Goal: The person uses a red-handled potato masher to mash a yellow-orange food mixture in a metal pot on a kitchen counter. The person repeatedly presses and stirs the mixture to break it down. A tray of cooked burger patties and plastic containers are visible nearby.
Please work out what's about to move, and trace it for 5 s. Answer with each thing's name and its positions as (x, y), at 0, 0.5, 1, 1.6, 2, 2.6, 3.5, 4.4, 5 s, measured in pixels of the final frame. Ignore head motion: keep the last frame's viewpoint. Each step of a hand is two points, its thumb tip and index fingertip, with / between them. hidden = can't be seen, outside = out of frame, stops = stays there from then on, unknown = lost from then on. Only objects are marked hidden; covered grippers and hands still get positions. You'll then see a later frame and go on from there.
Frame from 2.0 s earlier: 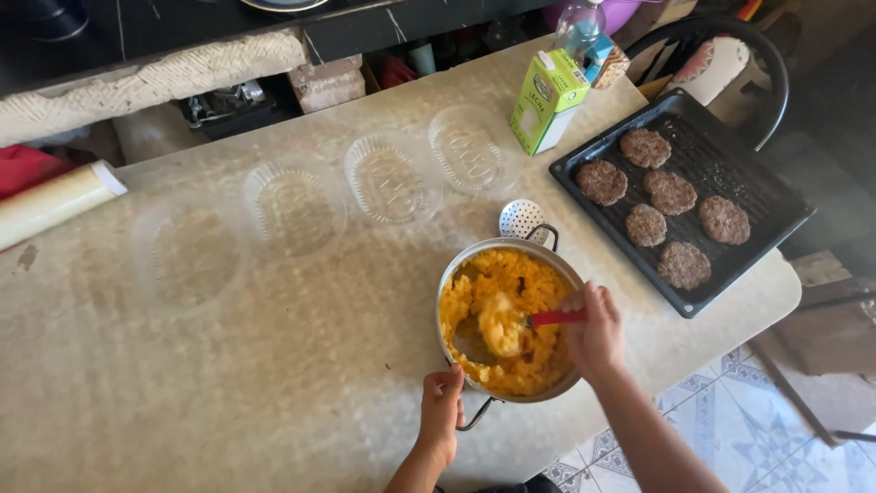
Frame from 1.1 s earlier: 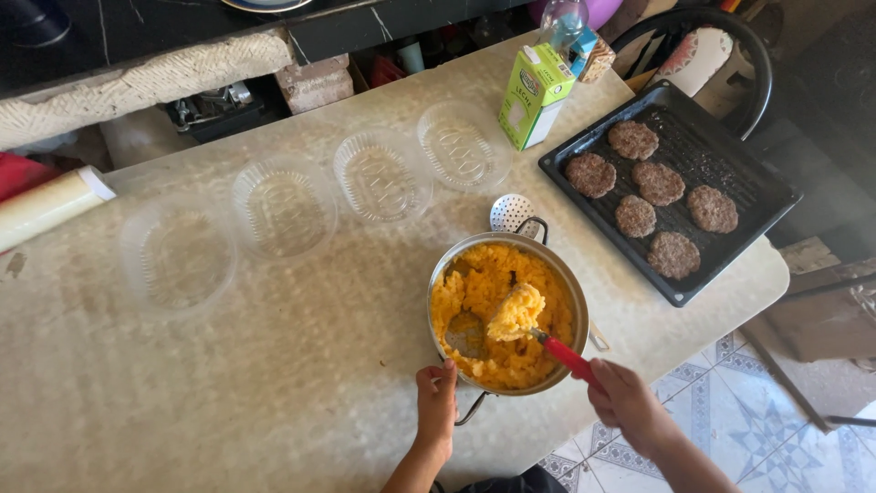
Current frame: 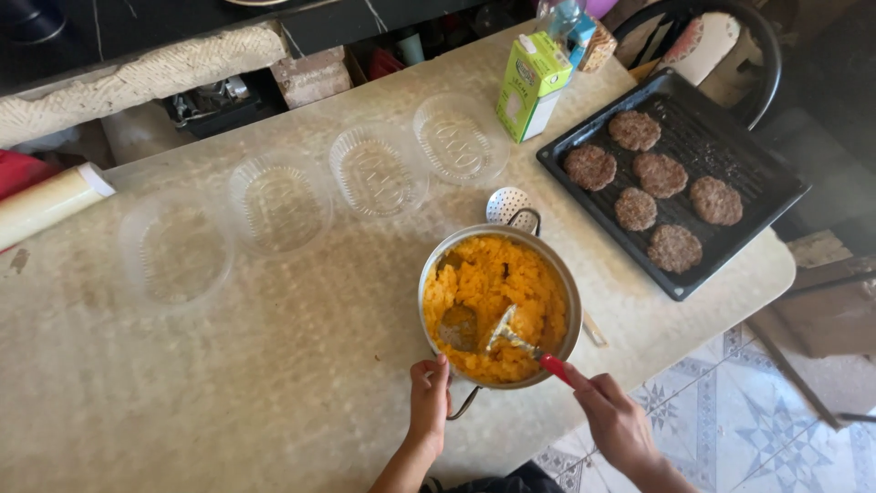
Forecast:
red-handled potato masher: (538, 355) (544, 348) (521, 276) (448, 276) (450, 267) (462, 285) (450, 278) (484, 288) (484, 276)
left hand: (443, 353)/(439, 368) (443, 352)/(441, 369) (472, 385)/(469, 388) (466, 383)/(470, 395) (452, 372)/(451, 379) (404, 320)/(402, 339) (402, 304)/(399, 321) (391, 278)/(389, 289) (403, 277)/(406, 277)
right hand: (584, 392)/(571, 363) (587, 389)/(582, 361) (528, 242)/(529, 244) (452, 237)/(458, 264) (470, 232)/(473, 257) (464, 247)/(470, 272) (449, 241)/(452, 264) (498, 256)/(514, 286) (487, 235)/(484, 256)

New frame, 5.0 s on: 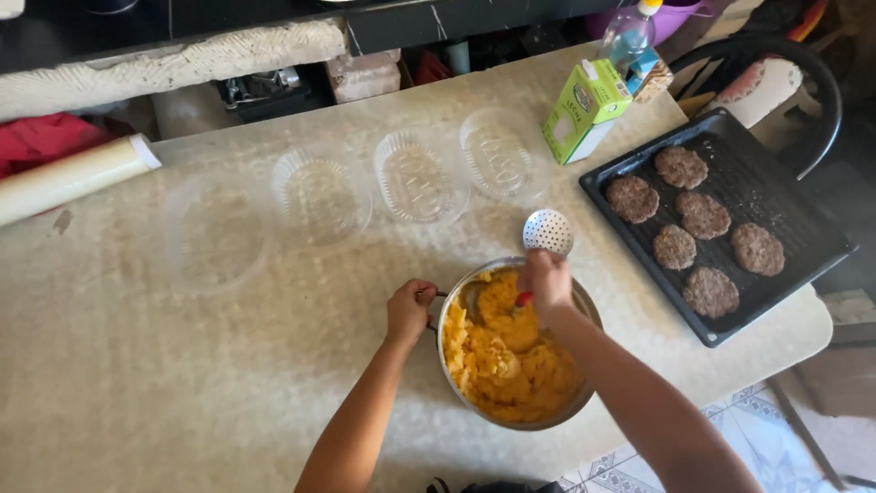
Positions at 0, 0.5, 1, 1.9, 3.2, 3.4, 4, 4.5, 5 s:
metal pot of orange mash: (520, 344) (525, 357) (524, 352) (525, 359) (521, 370) (514, 373) (519, 393) (514, 394) (522, 374)
red-handled potato masher: (521, 301) (517, 315) (533, 314) (512, 324) (586, 351) (577, 355) (495, 363) (466, 378) (468, 373)
left hand: (434, 289)/(436, 290) (428, 303)/(429, 303) (429, 304)/(431, 304) (426, 315)/(428, 316) (421, 336)/(419, 341) (408, 422)/(416, 418) (446, 295)/(452, 277) (459, 303)/(452, 298) (452, 311)/(438, 309)
right hand: (529, 260)/(525, 281) (522, 268)/(518, 293) (539, 275)/(542, 303) (522, 280)/(523, 305) (684, 326)/(669, 365) (651, 332)/(645, 370) (522, 335)/(530, 370) (463, 361)/(467, 381) (470, 365)/(470, 382)

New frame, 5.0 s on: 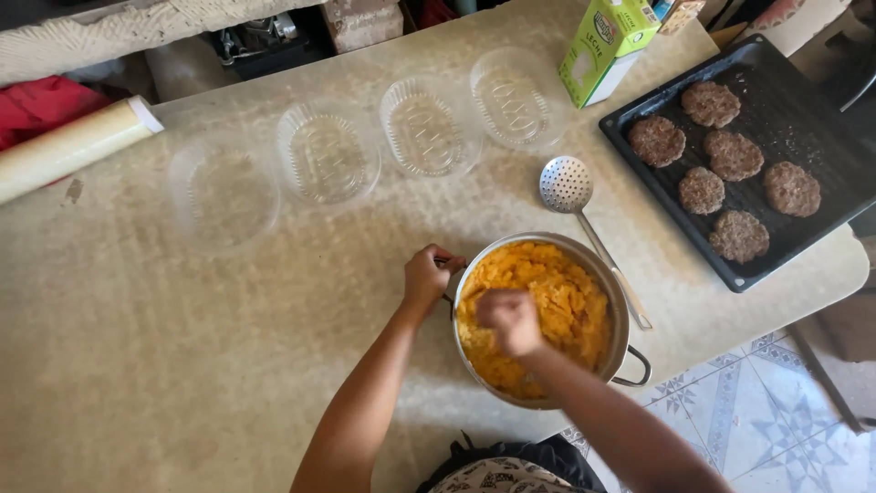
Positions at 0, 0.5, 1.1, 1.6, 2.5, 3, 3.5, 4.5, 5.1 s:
metal pot of orange mash: (539, 320) (543, 316) (545, 317) (546, 300) (555, 307) stops
red-handled potato masher: (486, 318) (492, 300) (492, 311) (494, 294) (503, 290) (508, 292) (523, 322) (559, 311) (534, 273)
left hand: (467, 261)/(453, 260) (457, 263)/(446, 267) (454, 267)/(445, 273) (452, 269)/(444, 275) (454, 290)/(446, 298) (457, 304)/(454, 313) (486, 365)/(484, 359) (512, 409)/(509, 390) (515, 413)/(511, 392)
right hand: (488, 310)/(489, 326) (496, 277)/(495, 298) (490, 288)/(494, 311) (493, 282)/(497, 306) (508, 258)/(508, 285) (516, 263)/(515, 287) (526, 299)/(548, 324) (584, 273)/(597, 301) (556, 251)/(546, 275)

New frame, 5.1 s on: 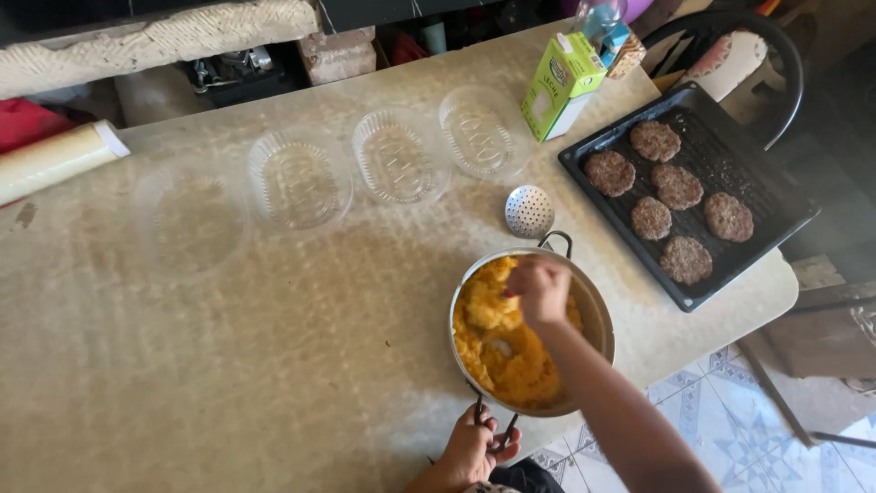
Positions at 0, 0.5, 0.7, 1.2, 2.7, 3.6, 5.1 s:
metal pot of orange mash: (531, 333) (533, 328) (532, 328) (529, 325) (512, 285) (505, 271) (508, 284)
red-handled potato masher: (505, 296) (496, 285) (489, 327) (484, 300) (492, 298) (493, 269) (475, 259)
left hand: (490, 438)/(485, 416) (493, 440)/(490, 418) (493, 439)/(484, 416) (492, 434)/(485, 413) (431, 248)/(427, 258) (420, 281)/(414, 299) (414, 300)/(416, 308)
right hand: (525, 274)/(516, 297) (516, 265)/(508, 288) (495, 310)/(502, 327) (486, 285)/(498, 302) (505, 263)/(508, 283) (502, 242)/(505, 266) (486, 237)/(484, 253)

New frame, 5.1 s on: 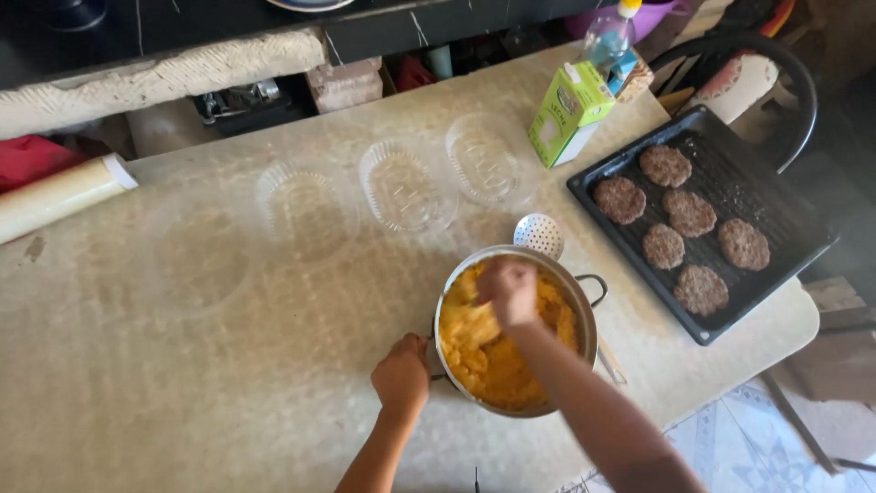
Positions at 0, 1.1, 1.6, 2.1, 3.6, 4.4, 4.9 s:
metal pot of orange mash: (516, 331) (517, 325) (518, 331) (530, 343) (546, 322) (519, 326) (518, 332)
red-handled potato masher: (480, 301) (474, 312) (475, 324) (513, 362) (498, 322) (490, 347) (498, 351)
left hand: (418, 338)/(421, 345) (424, 347)/(420, 362) (428, 360)/(427, 375) (505, 470)/(507, 470) (453, 323)/(462, 283) (426, 370)/(423, 340) (426, 381)/(425, 354)
right hand: (492, 277)/(490, 295) (478, 306)/(493, 317) (477, 312)/(492, 328) (523, 321)/(545, 347) (499, 300)/(501, 322) (490, 333)/(493, 355) (497, 330)/(500, 351)

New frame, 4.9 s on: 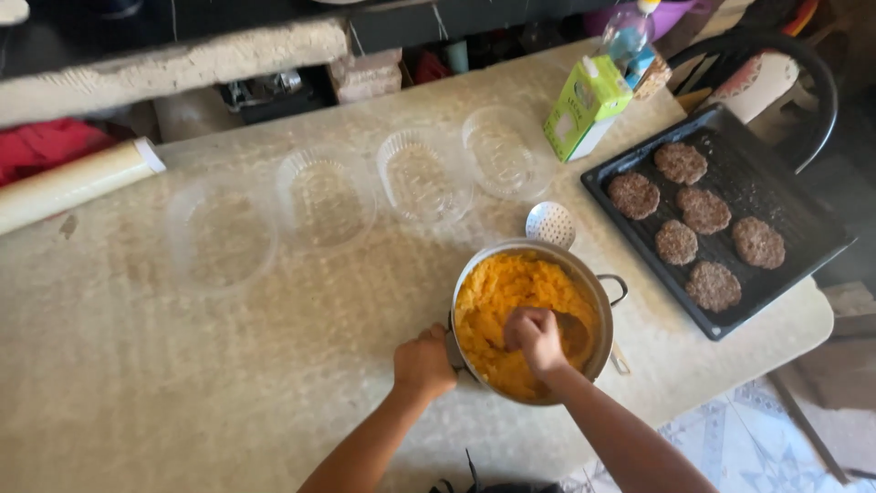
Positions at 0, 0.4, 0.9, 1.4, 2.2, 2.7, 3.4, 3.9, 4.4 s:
metal pot of orange mash: (531, 322) (531, 319) (533, 326) (531, 321) (533, 327) (534, 315) (535, 336) (548, 346) (548, 346)
red-handled potato masher: (512, 340) (493, 327) (483, 310) (494, 283) (493, 341) (498, 280) (494, 299) (514, 369) (521, 386)
left hand: (439, 368)/(438, 342) (443, 370)/(438, 343) (445, 373)/(440, 346) (448, 377)/(441, 351) (455, 386)/(444, 360) (500, 432)/(473, 400) (549, 457)/(525, 443) (546, 478)/(535, 478) (449, 269)/(492, 247)
right hand: (511, 318)/(513, 339) (497, 313)/(502, 330) (486, 298)/(492, 314) (505, 269)/(503, 282) (500, 331)/(515, 342) (505, 261)/(513, 281) (507, 277)/(510, 298) (510, 358)/(531, 374) (514, 375)/(543, 385)

